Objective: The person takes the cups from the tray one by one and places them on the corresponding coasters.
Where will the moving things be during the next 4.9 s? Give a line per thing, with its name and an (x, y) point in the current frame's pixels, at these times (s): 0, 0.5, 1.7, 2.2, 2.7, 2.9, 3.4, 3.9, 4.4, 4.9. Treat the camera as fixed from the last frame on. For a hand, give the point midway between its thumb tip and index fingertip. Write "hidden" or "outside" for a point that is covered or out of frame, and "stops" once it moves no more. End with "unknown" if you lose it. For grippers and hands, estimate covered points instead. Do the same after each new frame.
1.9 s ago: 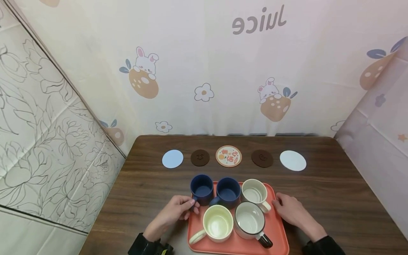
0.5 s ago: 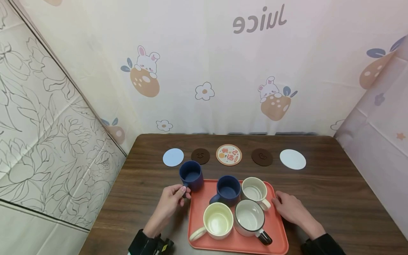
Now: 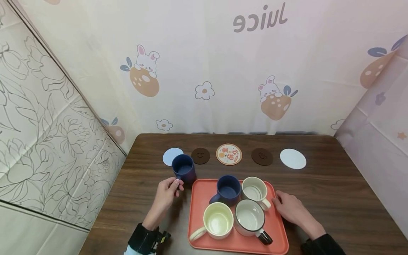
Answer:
dark blue mug: (184, 169) (178, 162) (171, 151) stops
left hand: (186, 182) (181, 175) (174, 161) (174, 160) (175, 160) (175, 159) (175, 159) (192, 169) (222, 199) (223, 202)

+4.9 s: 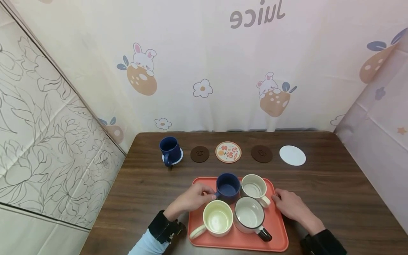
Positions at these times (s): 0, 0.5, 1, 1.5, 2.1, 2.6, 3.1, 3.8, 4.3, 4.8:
dark blue mug: (228, 188) (227, 188) (227, 188) (226, 187) (223, 185) (212, 171) (205, 160) (200, 151) (198, 146) (198, 146)
left hand: (223, 200) (222, 198) (222, 198) (221, 198) (217, 196) (210, 183) (208, 172) (205, 161) (205, 156) (204, 155)

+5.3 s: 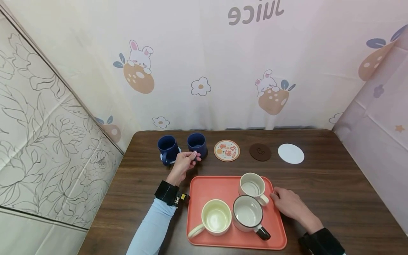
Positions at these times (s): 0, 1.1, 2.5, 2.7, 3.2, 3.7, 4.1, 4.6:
left hand: (204, 154) (192, 163) (204, 237) stops

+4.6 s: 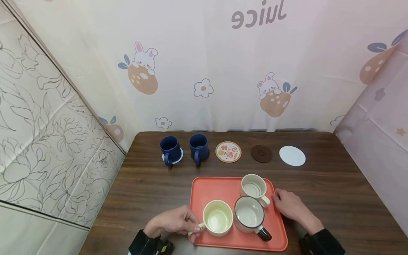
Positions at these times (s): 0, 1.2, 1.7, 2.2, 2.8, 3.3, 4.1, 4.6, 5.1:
pale yellow mug: (218, 217) (218, 186) (219, 174) (222, 166) (226, 158) (227, 152) (228, 146) stops
left hand: (204, 236) (216, 210) (224, 196) (229, 187) (234, 176) (236, 170) (240, 163) (241, 161) (242, 160)

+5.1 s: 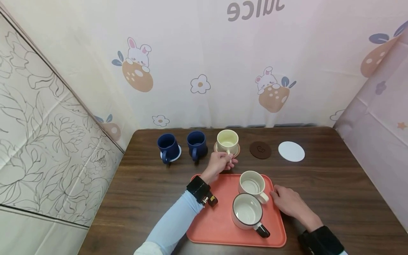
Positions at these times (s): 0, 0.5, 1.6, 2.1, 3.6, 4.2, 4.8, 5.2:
left hand: (240, 157) (238, 158) (195, 195) stops
right hand: (278, 196) (279, 196) (280, 197) (281, 196) (268, 200) stops

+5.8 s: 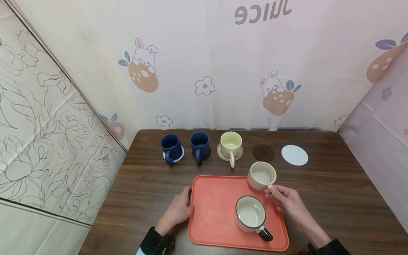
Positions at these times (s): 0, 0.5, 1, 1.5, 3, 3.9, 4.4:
cream white mug: (262, 176) (268, 165) (268, 156) (268, 150) (266, 147) stops
right hand: (275, 190) (278, 179) (277, 168) (276, 160) (274, 156) (282, 166) (280, 214)

